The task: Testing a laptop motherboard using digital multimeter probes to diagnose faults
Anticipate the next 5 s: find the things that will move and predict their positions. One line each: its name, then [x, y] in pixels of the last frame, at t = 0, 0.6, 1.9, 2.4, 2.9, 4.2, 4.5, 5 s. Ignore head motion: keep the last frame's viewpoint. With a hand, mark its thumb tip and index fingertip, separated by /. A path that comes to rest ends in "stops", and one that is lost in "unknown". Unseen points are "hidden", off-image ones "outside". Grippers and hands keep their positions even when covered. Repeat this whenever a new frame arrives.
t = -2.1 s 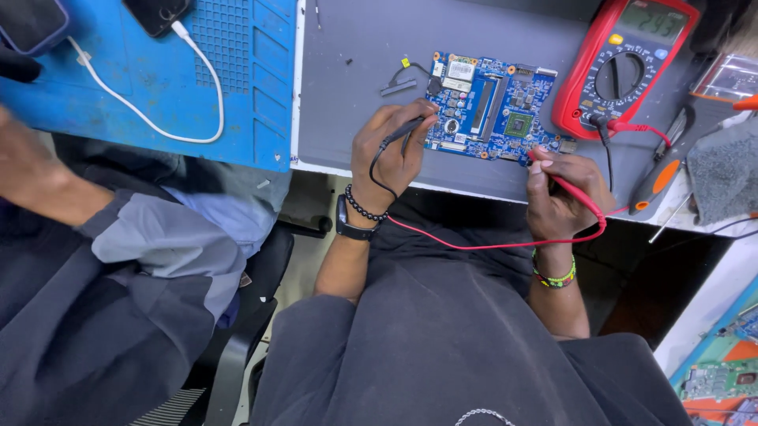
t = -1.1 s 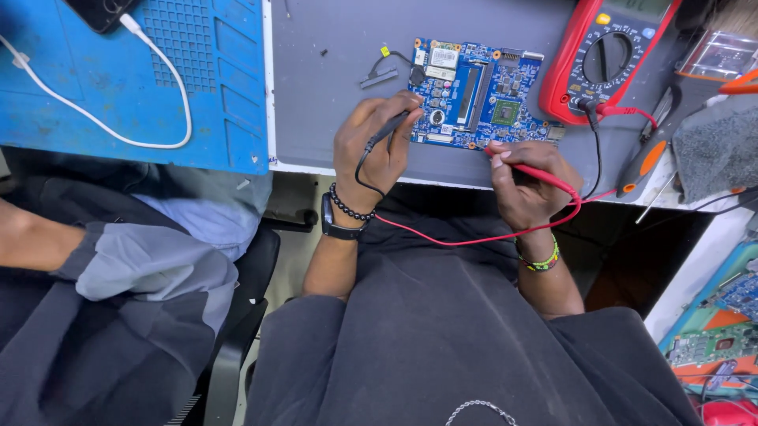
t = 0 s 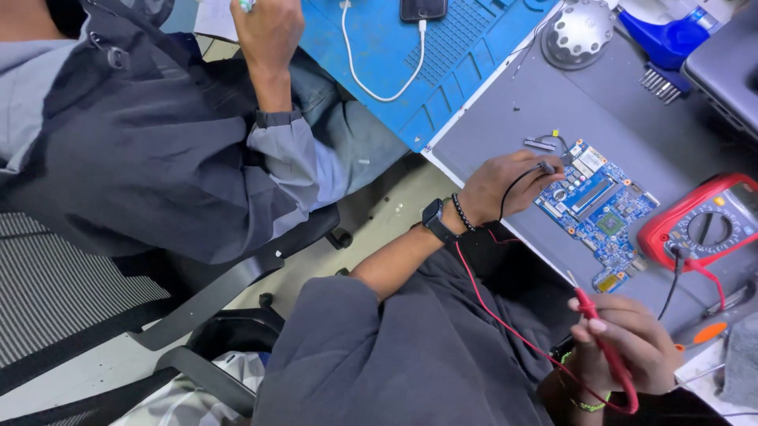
red multimeter probe: [602, 341] [536, 291] [578, 254] [675, 374] [616, 256] [604, 318] [622, 281] [604, 258]
black multimeter probe: [544, 168] [532, 163] [505, 141] [512, 137] [507, 143] [497, 163] [495, 234] [553, 266]
left hand: [559, 178]/[559, 172] [557, 182]/[563, 173] [511, 153]/[532, 138] [514, 150]/[536, 136] [512, 154]/[532, 143] [527, 177]/[540, 174] [535, 252]/[550, 242] [559, 246]/[581, 263]
right hand: [579, 322]/[598, 323] [515, 285]/[513, 269] [591, 264]/[598, 271] [720, 391]/[701, 395] [622, 282]/[636, 278] [657, 347]/[616, 313] [636, 328]/[632, 300] [567, 272]/[570, 273]

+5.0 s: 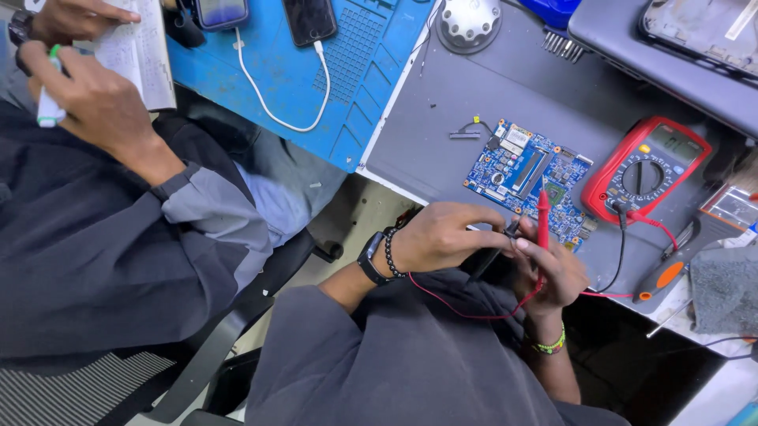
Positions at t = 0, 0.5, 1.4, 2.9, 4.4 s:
red multimeter probe: [544, 227] [607, 239] [554, 216] [542, 218] [514, 227]
black multimeter probe: [495, 250] [552, 280] [546, 272] [539, 271] [454, 266]
left hand: [493, 231]/[514, 245] [481, 199]/[493, 204] [451, 92]/[445, 89] [463, 33]/[467, 37] [481, 259]/[488, 251]
right hand: [513, 249]/[517, 249] [546, 243]/[553, 229] [524, 238]/[530, 233] [517, 238]/[520, 232] [485, 255]/[495, 242]

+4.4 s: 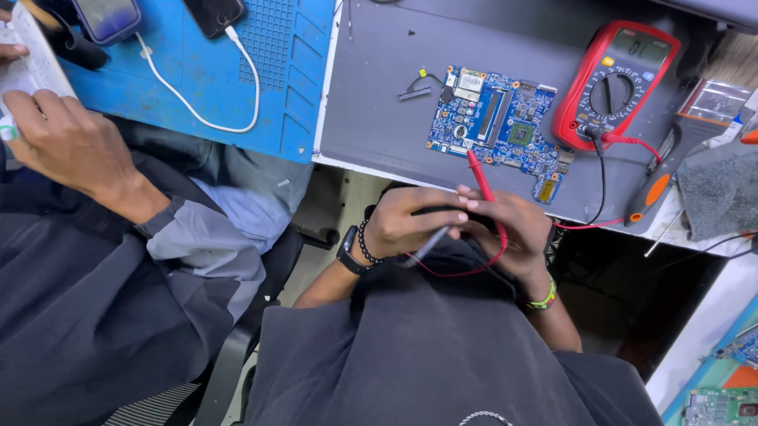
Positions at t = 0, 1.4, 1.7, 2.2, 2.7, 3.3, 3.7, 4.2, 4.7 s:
red multimeter probe: [484, 187] [606, 192] [597, 183] [580, 183] [579, 185] [579, 187] [599, 198] [602, 191] [601, 191]
black multimeter probe: [431, 243] [389, 157] stops
left hand: [456, 229]/[462, 218] [424, 152]/[416, 151] stops
right hand: [461, 223]/[468, 207] [594, 204]/[602, 199] [581, 178]/[590, 177] [566, 171]/[570, 177] [562, 172]/[568, 178] [561, 172]/[567, 177] [587, 182]/[592, 185] [596, 172]/[598, 177] [594, 173]/[597, 177]

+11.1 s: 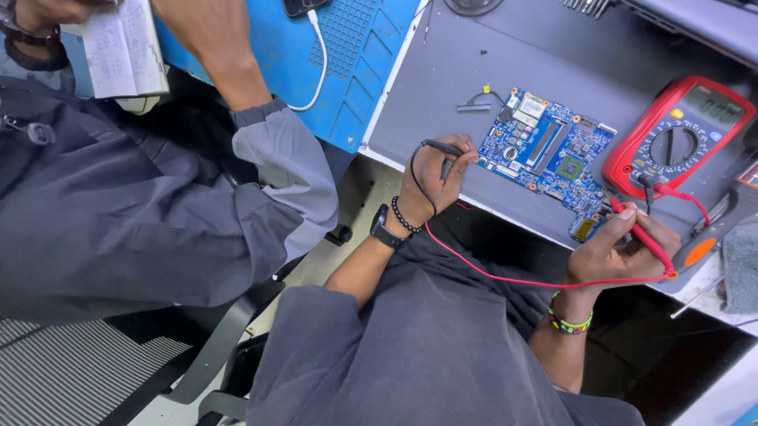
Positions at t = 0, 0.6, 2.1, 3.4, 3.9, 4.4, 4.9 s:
red multimeter probe: [640, 234] [640, 232] [633, 230] [630, 235] [604, 242] [599, 231] [598, 232]
right hand: [638, 213]/[639, 218] [637, 211]/[638, 217] [630, 209]/[631, 216] [626, 214]/[630, 219] [595, 216]/[599, 221] [590, 209]/[594, 216] [589, 210]/[592, 216]

